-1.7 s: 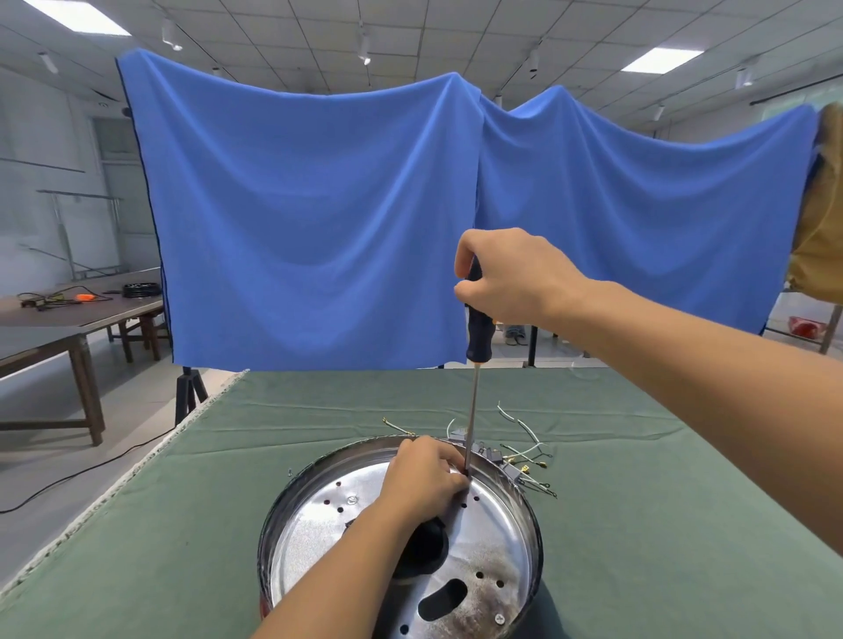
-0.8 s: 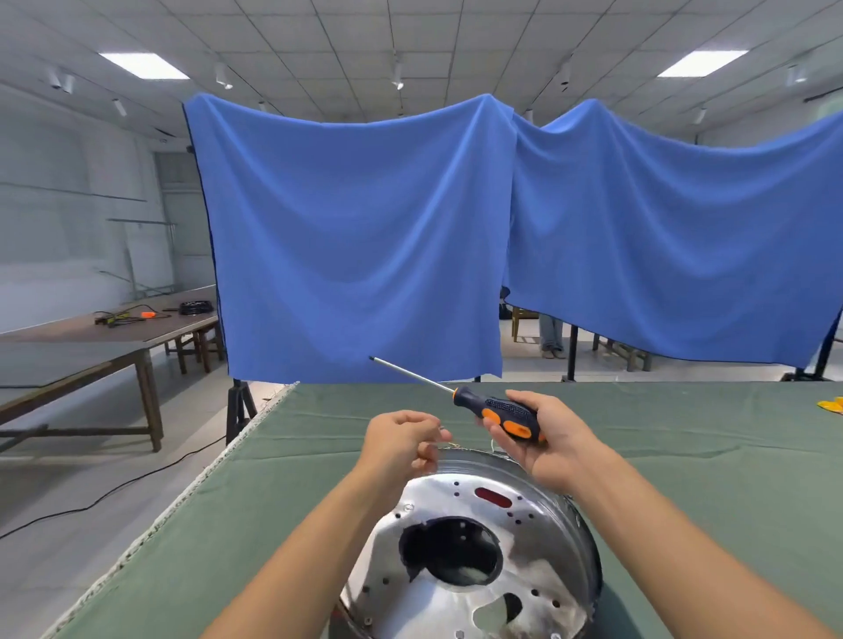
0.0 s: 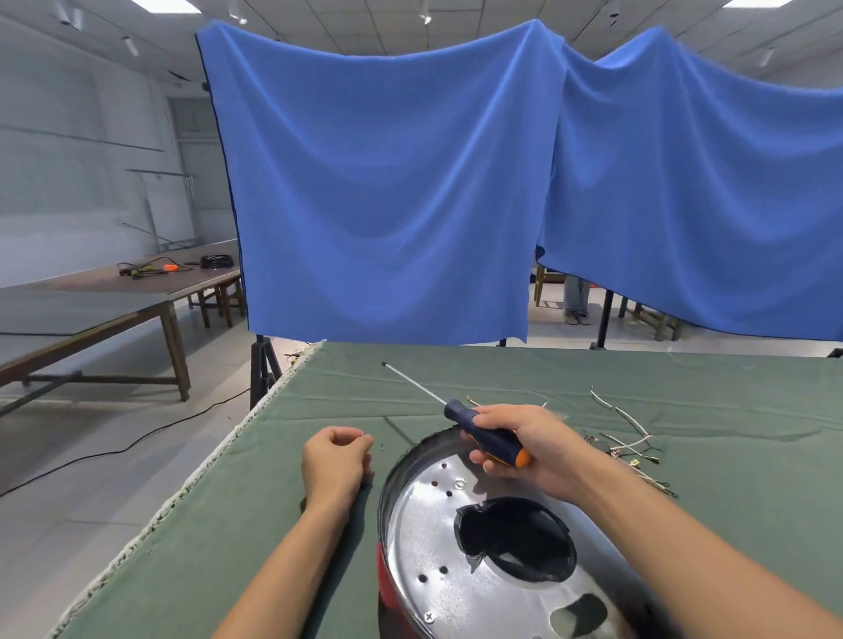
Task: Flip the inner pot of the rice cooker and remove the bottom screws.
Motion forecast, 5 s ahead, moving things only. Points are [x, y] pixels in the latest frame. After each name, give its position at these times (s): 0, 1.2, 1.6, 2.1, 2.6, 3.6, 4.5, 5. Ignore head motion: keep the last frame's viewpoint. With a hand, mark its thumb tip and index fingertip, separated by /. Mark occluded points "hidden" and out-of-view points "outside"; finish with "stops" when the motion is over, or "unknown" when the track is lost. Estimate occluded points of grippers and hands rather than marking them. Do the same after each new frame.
black and orange screwdriver: [464, 415] [464, 404] [514, 356] [531, 377] [581, 340] [556, 349] [541, 355] [522, 339]
round metal base: [516, 547] [516, 547] [535, 543] [537, 515] [533, 507] [504, 560] stops
red plastic ring casing: [390, 590] [390, 590] outside outside outside hidden outside outside
left hand: [368, 440]/[364, 441] [385, 445]/[375, 457] [397, 472]/[408, 484] [412, 493]/[412, 499] [420, 453]/[450, 440] [402, 448]/[405, 459] [399, 451]/[405, 448] [397, 451]/[403, 451]
right hand: [472, 424]/[462, 419] [477, 417]/[491, 400] [540, 347]/[561, 345] [565, 358]/[579, 365] [637, 290]/[661, 301] [577, 270]/[594, 278] [557, 278]/[574, 284] [523, 260]/[546, 269]

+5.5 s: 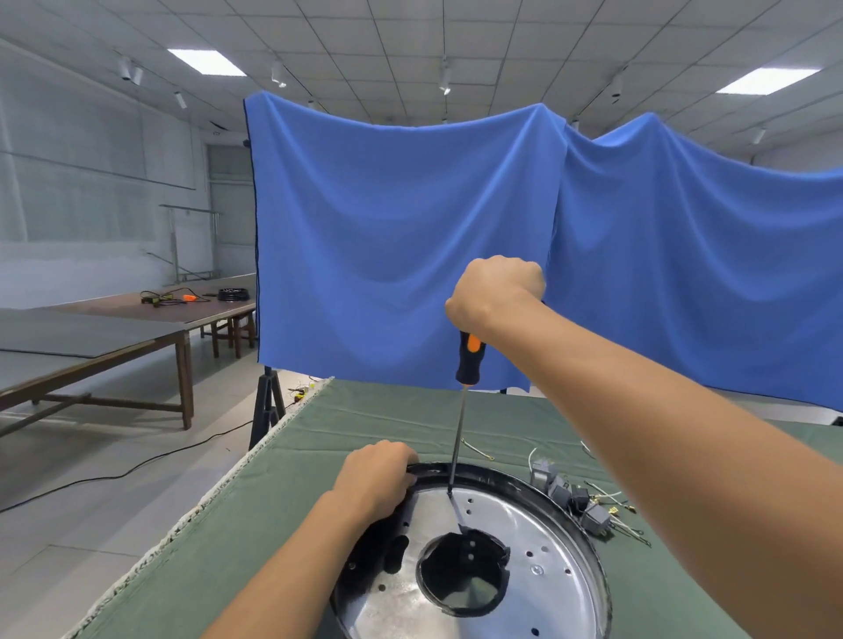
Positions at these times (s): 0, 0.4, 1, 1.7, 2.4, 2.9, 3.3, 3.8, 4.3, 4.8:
black and orange screwdriver: [469, 365] [461, 361] [460, 364] [460, 372] [460, 368] [482, 367] [486, 368] [472, 363] stops
right hand: [479, 306]/[479, 309] [447, 313]/[471, 315] [445, 327]/[453, 325] [453, 309]/[465, 321] [435, 325]/[465, 330] [464, 305]/[502, 317] [453, 314]/[499, 326] [462, 301]/[462, 301] [461, 318]/[461, 306] [448, 316]/[454, 308]

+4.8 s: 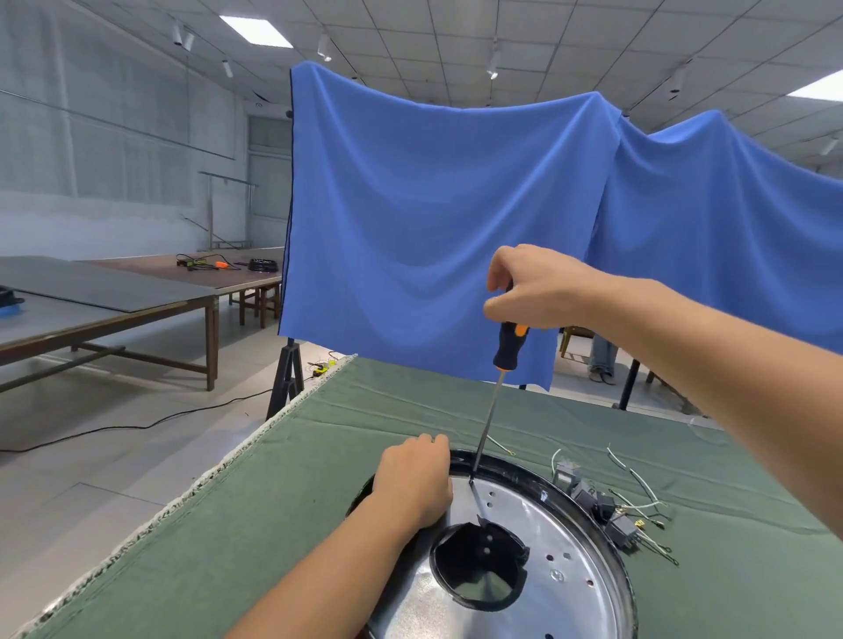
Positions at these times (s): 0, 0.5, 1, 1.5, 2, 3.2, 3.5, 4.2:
black and orange screwdriver: [507, 353] [509, 358] [505, 359] [504, 356] [575, 345] [492, 470] [489, 465] [485, 467]
left hand: [440, 459]/[439, 448] [455, 455]/[467, 441] [454, 480]/[472, 467] [467, 475]/[476, 470] [470, 465]/[472, 468] [350, 449]/[347, 441] [368, 451]/[370, 450] [375, 470]/[382, 474]
right hand: [491, 302]/[497, 294] [484, 277]/[517, 302] [501, 295]/[500, 295] [491, 298]/[499, 286] [605, 264]/[615, 273] [485, 482]/[499, 469] [495, 485]/[499, 470] [494, 491]/[497, 474]

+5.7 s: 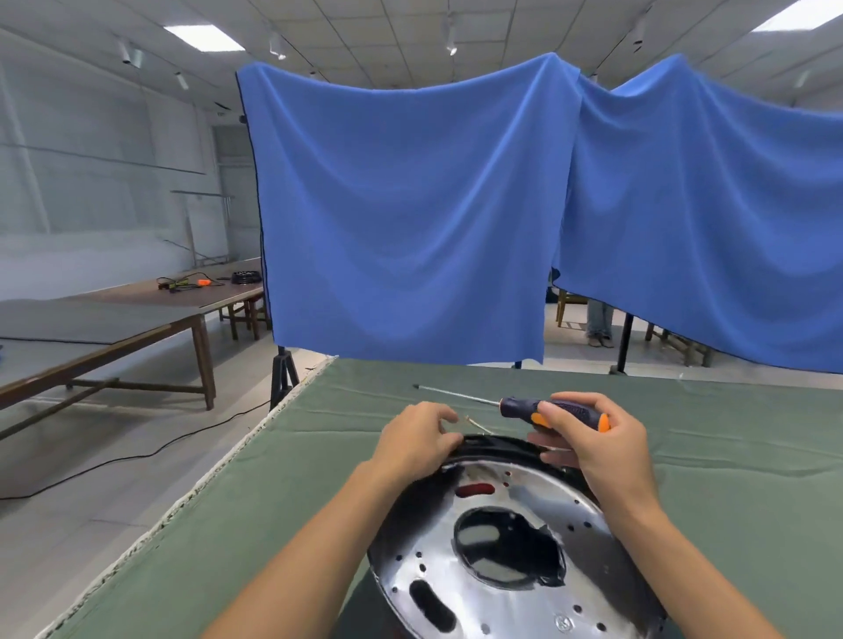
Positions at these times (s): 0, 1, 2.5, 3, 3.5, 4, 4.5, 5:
black and orange screwdriver: [518, 408] [546, 383] [508, 376] [516, 370] [452, 342] [446, 339] [450, 340] [455, 342]
red plastic ring casing: hidden outside outside outside [397, 629] hidden hidden hidden
left hand: [458, 431]/[461, 418] [431, 458]/[453, 441] [404, 471]/[438, 452] [412, 473]/[446, 456] [450, 433]/[441, 454] [449, 433]/[432, 465] [422, 464]/[446, 461] [413, 463]/[441, 460]
right hand: [541, 407]/[550, 399] [552, 339]/[559, 363] [507, 333]/[523, 348] [514, 328]/[529, 347] [433, 317]/[448, 319] [419, 265]/[456, 272] [405, 275]/[449, 286] [421, 273]/[459, 282]

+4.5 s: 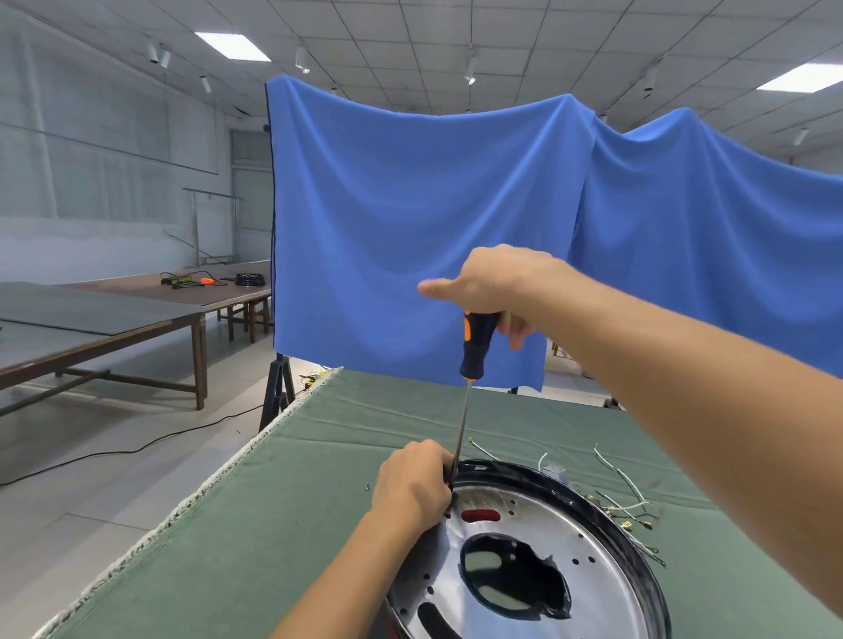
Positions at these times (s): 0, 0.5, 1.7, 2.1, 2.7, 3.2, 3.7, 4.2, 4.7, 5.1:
black and orange screwdriver: [473, 362] [478, 365] [476, 365] [490, 366] [478, 364] [471, 367] [475, 367] [440, 384] [468, 368] [469, 372]
left hand: [432, 481]/[454, 480] [422, 480]/[449, 479] [423, 487]/[450, 486] [432, 488]/[458, 482] [426, 487]/[452, 485] [425, 485]/[452, 485] [426, 492]/[436, 498] [461, 473]/[437, 485] [448, 477]/[445, 479] [437, 485]/[446, 486]
right hand: [435, 297]/[476, 311] [450, 296]/[486, 308] [447, 323]/[480, 322] [453, 305]/[489, 308] [482, 322]/[477, 301] [452, 325]/[469, 324] [449, 304]/[480, 318] [413, 371]/[440, 361] [459, 318]/[461, 319] [455, 319]/[460, 306]

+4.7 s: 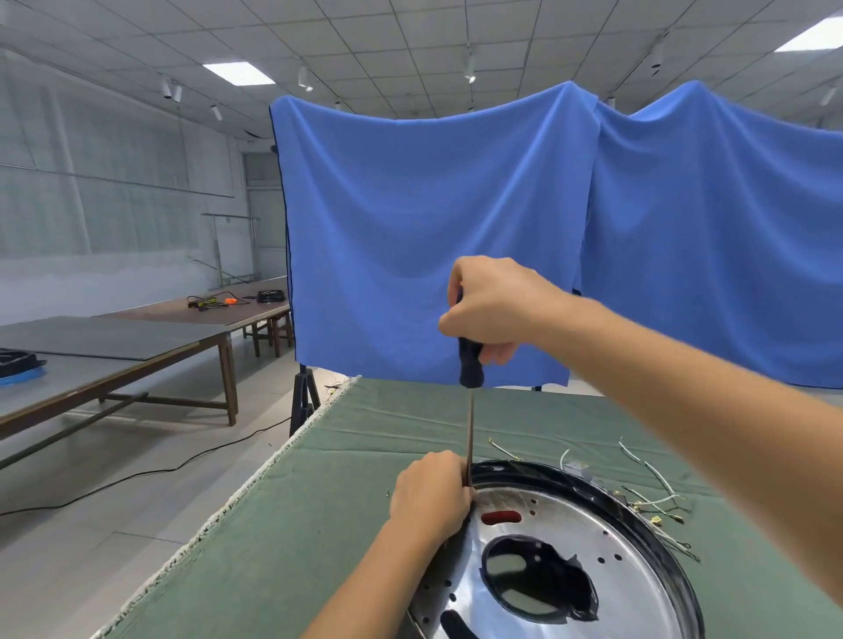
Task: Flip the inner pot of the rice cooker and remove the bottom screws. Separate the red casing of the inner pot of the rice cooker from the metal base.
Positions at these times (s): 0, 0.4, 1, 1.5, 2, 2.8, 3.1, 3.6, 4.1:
black and orange screwdriver: [472, 370] [474, 374] [537, 339] [531, 447] [512, 461] [506, 470] [505, 469] [506, 471] [516, 470]
small screw: hidden [469, 495] hidden hidden hidden hidden hidden [387, 496] hidden
left hand: [466, 480]/[463, 482] [454, 489]/[464, 489] [460, 481]/[468, 483] [443, 445]/[450, 455] [390, 488]/[394, 496] [378, 491]/[377, 501] [379, 481]/[378, 489] [360, 487]/[367, 491] [430, 508]/[422, 507]
right hand: [459, 321]/[462, 321] [455, 323]/[460, 308] [549, 283]/[560, 279] [551, 438]/[574, 433] [523, 466]/[532, 441] [517, 498]/[518, 478] [514, 499]/[517, 477] [515, 501]/[518, 477] [523, 487]/[523, 477]

